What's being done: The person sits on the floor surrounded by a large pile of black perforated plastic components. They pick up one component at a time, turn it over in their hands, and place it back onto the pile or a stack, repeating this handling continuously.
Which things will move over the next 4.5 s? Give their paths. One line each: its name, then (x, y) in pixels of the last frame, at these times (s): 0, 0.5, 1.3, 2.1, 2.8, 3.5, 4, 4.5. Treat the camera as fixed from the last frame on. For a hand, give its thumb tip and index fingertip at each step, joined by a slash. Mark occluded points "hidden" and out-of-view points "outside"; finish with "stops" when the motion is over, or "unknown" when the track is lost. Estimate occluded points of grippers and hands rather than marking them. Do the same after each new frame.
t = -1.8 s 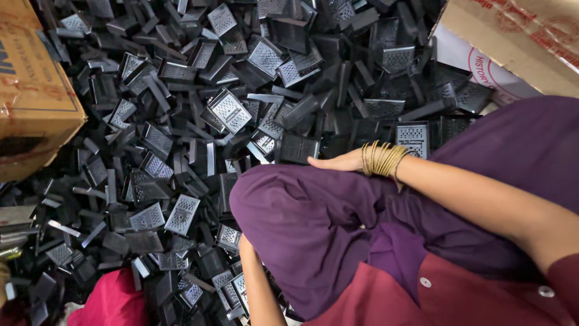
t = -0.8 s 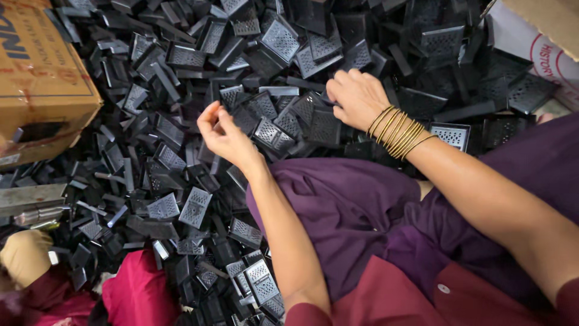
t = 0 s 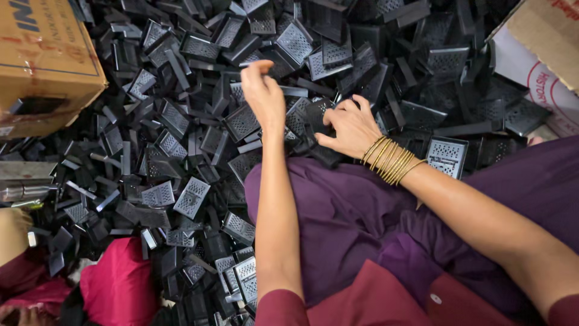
black perforated plastic case: (274, 62) (277, 59) (256, 114) (270, 123) (338, 124) (317, 116) stops
black perforated plastic case: (322, 118) (322, 148) hidden (354, 163) stops
left hand: (265, 77)/(265, 65) (276, 74)/(270, 64) (272, 127)/(224, 129) (290, 125)/(273, 102) (307, 102)/(327, 88) (280, 112)/(296, 89) (289, 112)/(303, 87) (291, 112)/(303, 87)
right hand: (322, 139)/(330, 125) (321, 133)/(325, 127) (336, 107)/(338, 96) (334, 149)/(311, 120) (332, 110)/(332, 80) (336, 127)/(336, 87) (323, 145)/(311, 89) (323, 142)/(313, 94)

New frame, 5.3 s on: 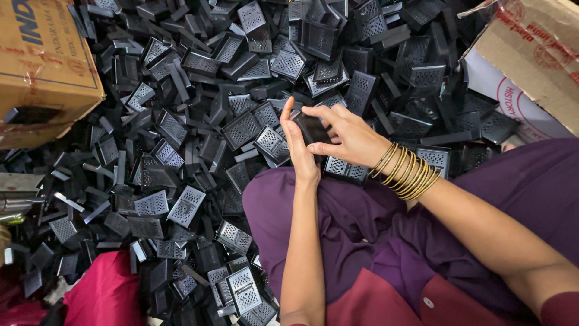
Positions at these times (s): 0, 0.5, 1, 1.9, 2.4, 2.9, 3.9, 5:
black perforated plastic case: (312, 128) (300, 153) (296, 146) hidden hidden hidden hidden hidden
black perforated plastic case: hidden hidden hidden hidden hidden (288, 73) (269, 141) (297, 138)
black perforated plastic case: hidden hidden hidden hidden hidden hidden (354, 85) (357, 125)
left hand: (285, 122)/(289, 100) (249, 138)/(277, 149) (236, 148)/(271, 144) (233, 164)/(254, 145) (241, 161)/(260, 146) (241, 142)/(250, 127) (236, 146)/(247, 126) (266, 126)/(283, 107)
right hand: (313, 150)/(305, 109) (315, 164)/(296, 133) (316, 153)/(315, 136) (288, 97)/(283, 84) (263, 89)/(260, 57) (276, 53)/(279, 52) (373, 92)/(377, 77) (369, 136)/(364, 120)

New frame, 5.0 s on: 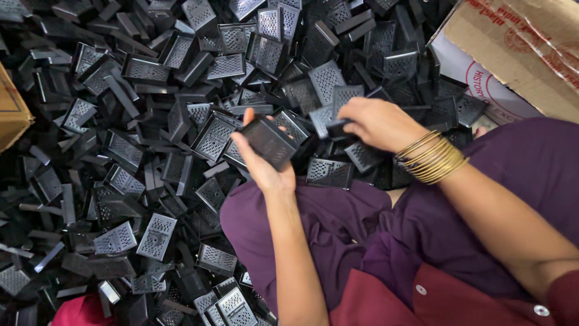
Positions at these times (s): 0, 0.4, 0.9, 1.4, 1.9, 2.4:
black perforated plastic case: (270, 142) (308, 124) (311, 128) (311, 131) (310, 132) (301, 149)
left hand: (234, 135)/(249, 110) (311, 122)/(299, 106) (274, 125)/(287, 98) (275, 123)/(282, 96) (274, 125)/(283, 98) (247, 136)/(276, 137)
right hand: (345, 131)/(337, 114) (320, 140)/(317, 104) (315, 153)/(307, 99) (314, 156)/(302, 106) (313, 159)/(300, 106) (310, 164)/(298, 131)

